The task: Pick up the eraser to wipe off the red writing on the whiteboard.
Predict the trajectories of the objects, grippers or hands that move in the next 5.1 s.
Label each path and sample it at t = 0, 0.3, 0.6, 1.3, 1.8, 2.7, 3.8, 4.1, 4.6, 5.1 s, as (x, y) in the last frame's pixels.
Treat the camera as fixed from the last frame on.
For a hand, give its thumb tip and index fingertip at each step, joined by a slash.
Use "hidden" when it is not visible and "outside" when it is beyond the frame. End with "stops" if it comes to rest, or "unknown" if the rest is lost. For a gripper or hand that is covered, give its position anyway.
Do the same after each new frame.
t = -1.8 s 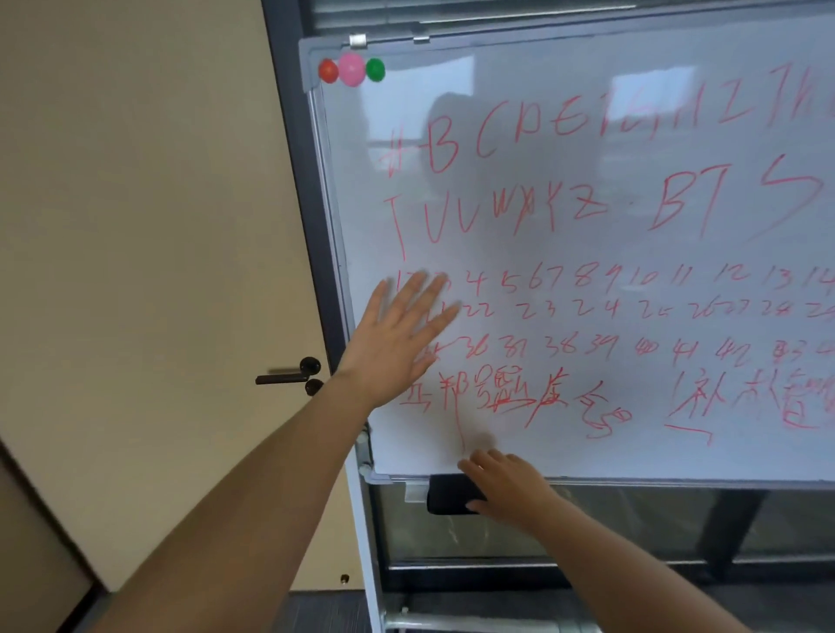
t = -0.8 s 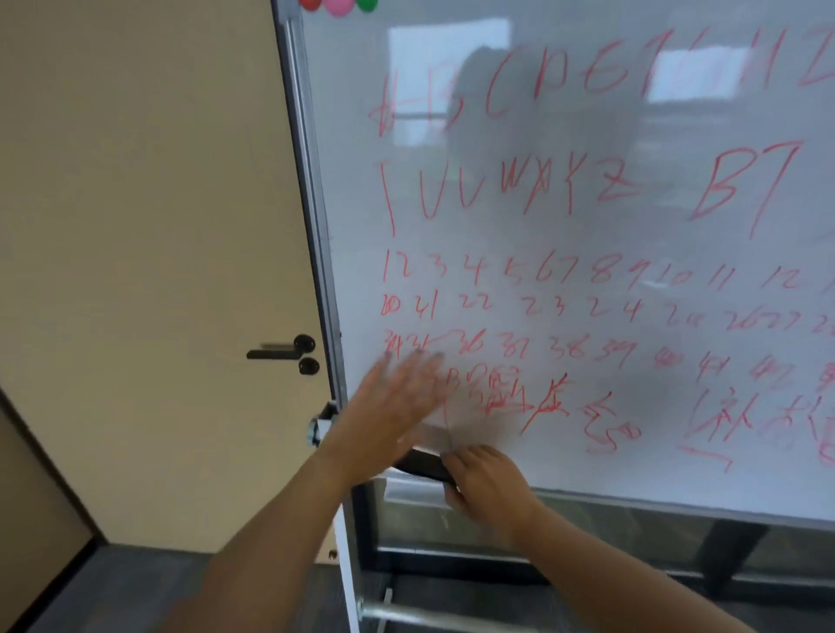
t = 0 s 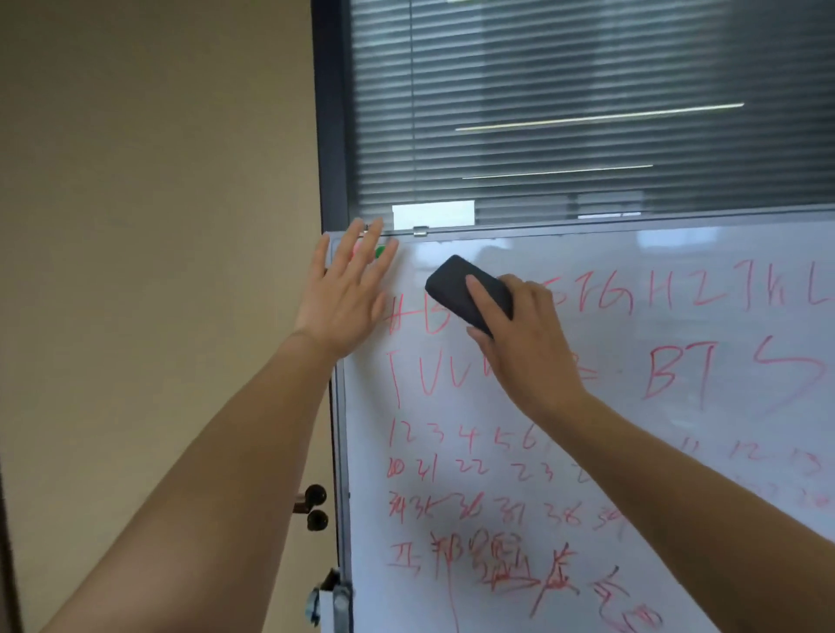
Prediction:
black whiteboard eraser: (470, 294) (450, 289) (438, 293) (432, 289) (402, 367) (446, 299) (541, 274) (508, 310) (579, 291) (628, 282)
left hand: (382, 286)/(387, 234) (386, 276)/(387, 232) (378, 269)/(384, 230) (382, 259)/(395, 229) (386, 259)/(395, 226) (384, 254)/(393, 227) (445, 281)/(460, 240) (443, 282)/(458, 244) (460, 305)/(474, 259) (508, 303)/(528, 263)
right hand: (477, 329)/(485, 279) (464, 322)/(462, 273) (457, 332)/(449, 275) (443, 321)/(437, 278) (425, 373)/(397, 352) (450, 316)/(449, 287) (545, 290)/(548, 257) (525, 325)/(512, 295) (583, 311)/(583, 277) (614, 305)/(635, 267)

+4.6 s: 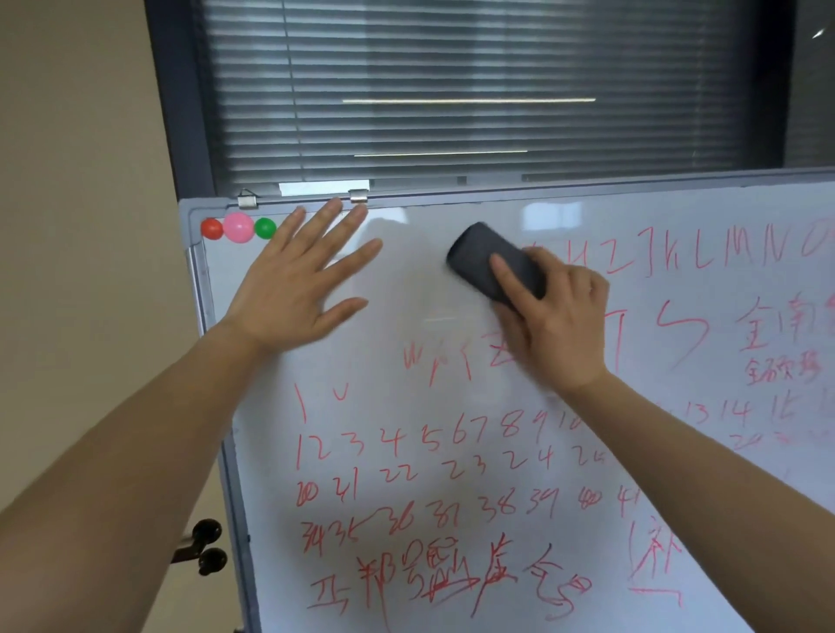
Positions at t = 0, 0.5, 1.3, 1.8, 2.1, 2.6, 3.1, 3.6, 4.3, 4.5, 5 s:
black whiteboard eraser: (497, 266) (546, 253) (561, 257) (535, 275) (568, 273) (665, 257) (603, 267) (628, 262) (741, 232) (715, 243) (715, 234)
left hand: (365, 290)/(378, 233) (422, 284)/(441, 236) (421, 284)/(440, 237) (420, 284)/(438, 237) (422, 283)/(439, 235) (507, 275)/(527, 231) (537, 278)/(554, 236) (539, 275)/(556, 228) (630, 267)/(646, 224) stops
right hand: (503, 288)/(501, 250) (533, 279)/(552, 238) (563, 280)/(567, 239) (525, 298)/(539, 258) (561, 296)/(575, 256) (644, 277)/(671, 241) (591, 288)/(613, 251) (628, 280)/(637, 245) (731, 251)/(754, 216) (710, 265)/(721, 230) (725, 246)/(720, 215)

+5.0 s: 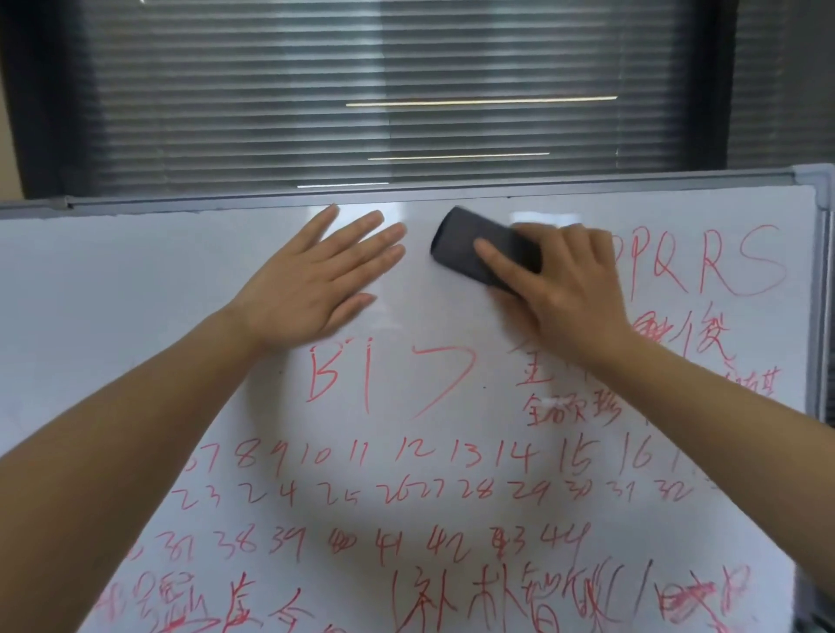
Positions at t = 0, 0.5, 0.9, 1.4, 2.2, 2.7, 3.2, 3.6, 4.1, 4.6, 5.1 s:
black whiteboard eraser: (485, 249) (422, 339) (533, 250) (516, 311) (561, 278) (633, 261) (597, 296) (691, 261) (760, 246) (646, 339) (765, 256)
left hand: (374, 285)/(401, 236) (374, 285)/(399, 237) (377, 284)/(401, 236) (376, 286)/(401, 237) (371, 288)/(396, 239) (374, 284)/(399, 236) (374, 285)/(402, 236) (382, 282)/(409, 233) (554, 287)/(581, 241) (574, 294)/(602, 246) (572, 298)/(598, 247)
right hand: (500, 265)/(489, 226) (439, 346)/(418, 318) (538, 270)/(540, 229) (530, 326)/(519, 291) (569, 301)/(567, 262) (640, 287)/(637, 246) (598, 321)/(601, 283) (689, 289)/(695, 245) (735, 266)/(780, 227) (661, 356)/(644, 322) (741, 281)/(775, 239)

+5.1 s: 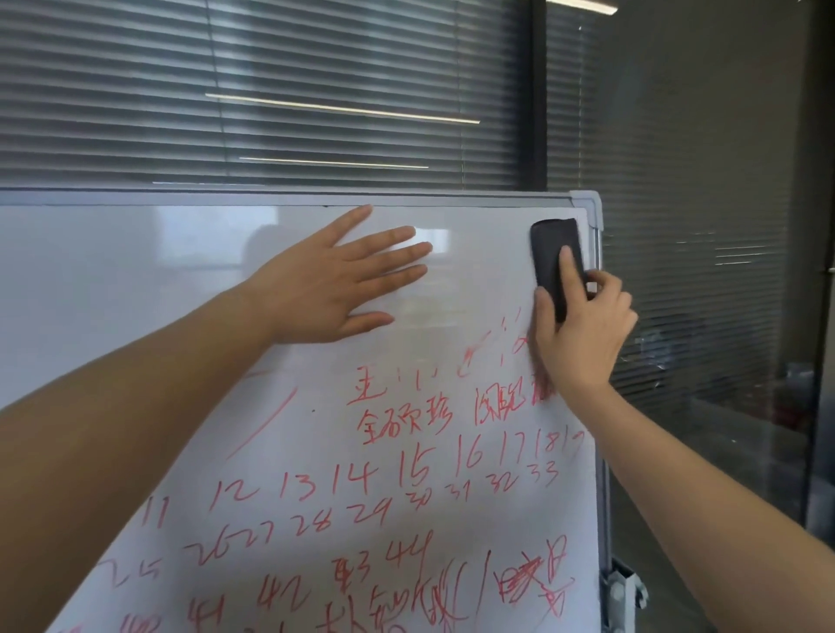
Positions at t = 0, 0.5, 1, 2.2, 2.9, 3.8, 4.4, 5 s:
black whiteboard eraser: (558, 265) (498, 330) (538, 318) (501, 391) (558, 341) (542, 372) (485, 326) (378, 441)
left hand: (395, 309)/(420, 257) (396, 312)/(422, 261) (390, 309)/(416, 262) (395, 314)/(417, 257) (395, 314)/(416, 255) (395, 312)/(417, 256) (374, 299)/(401, 253) (316, 319)/(349, 270)
right hand: (543, 287)/(565, 250) (503, 353)/(499, 314) (524, 341)/(544, 305) (493, 416)/(503, 379) (558, 367)/(564, 330) (560, 396)/(552, 361) (485, 359)/(491, 314) (418, 440)/(375, 423)

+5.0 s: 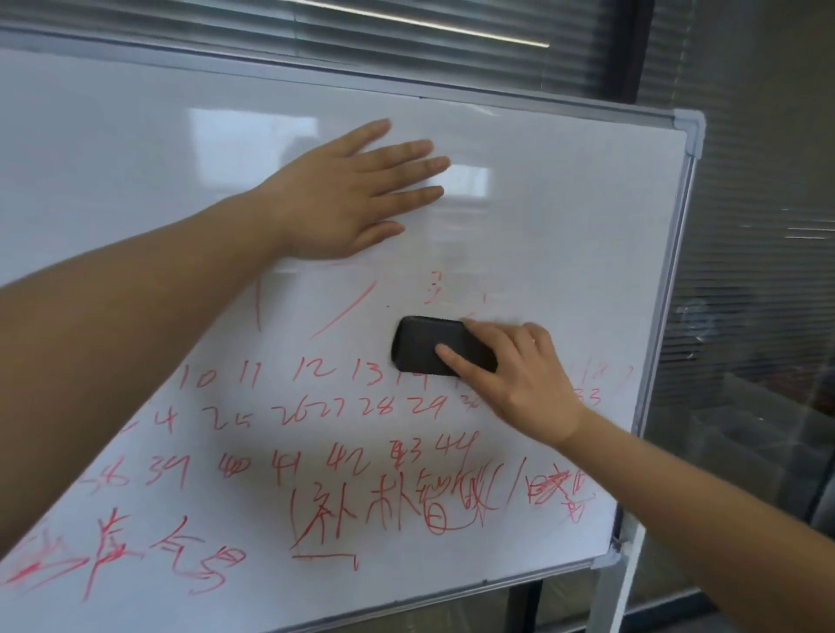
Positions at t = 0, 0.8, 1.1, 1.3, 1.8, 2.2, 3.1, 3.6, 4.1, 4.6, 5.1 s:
black whiteboard eraser: (444, 347) (419, 293) (384, 352) (452, 291) (540, 257) (461, 256) (242, 258) (280, 235) (237, 348) (264, 176) (311, 358)
left hand: (404, 218)/(437, 172) (404, 222)/(431, 172) (408, 219)/(438, 173) (411, 216)/(438, 173) (358, 214)/(390, 174) (193, 188)/(239, 146) (115, 185)/(170, 145) (113, 183)/(169, 147) (118, 189)/(172, 147) stops
right hand: (478, 353)/(446, 328) (417, 326)/(427, 280) (416, 364)/(389, 336) (468, 315)/(462, 276) (516, 283)/(552, 251) (429, 280)/(470, 250) (261, 291)/(244, 242) (287, 270)/(283, 218) (280, 361)/(227, 328) (306, 204)/(267, 161) (349, 371)/(299, 345)

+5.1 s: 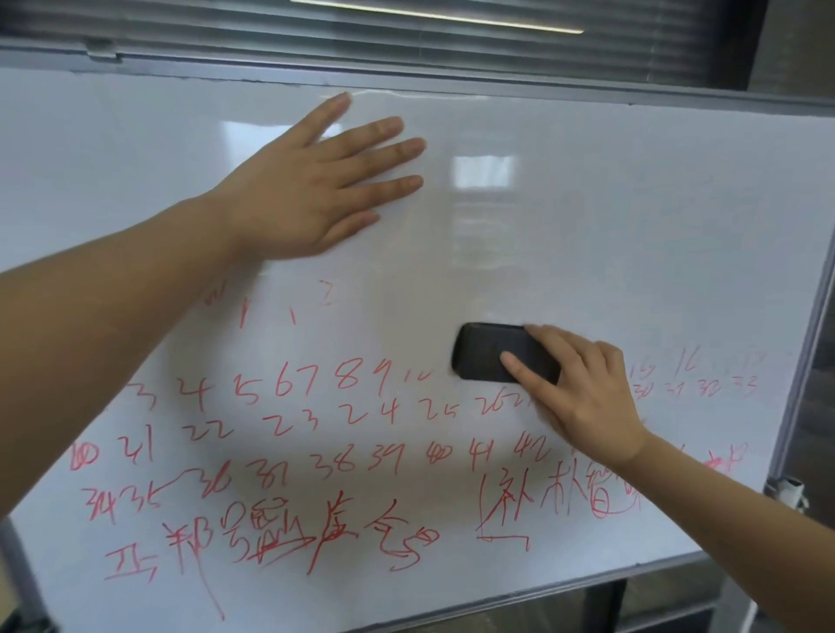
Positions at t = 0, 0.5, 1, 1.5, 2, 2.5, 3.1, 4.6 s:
black whiteboard eraser: (506, 354) (535, 255) (542, 270) (511, 221) (363, 231) (271, 355) (360, 202) (269, 208)
left hand: (377, 203)/(415, 163) (379, 202)/(415, 161) (378, 201)/(413, 158) (293, 203)/(334, 160) (213, 191)/(258, 152) (219, 190)/(263, 151) (197, 191)/(239, 146) (88, 202)/(122, 144)
right hand: (535, 365)/(507, 341) (567, 267)/(540, 237) (526, 304)/(553, 259) (492, 257)/(524, 203) (360, 266)/(370, 212) (321, 363)/(267, 336) (342, 244)/(365, 188) (266, 249)/(276, 193)

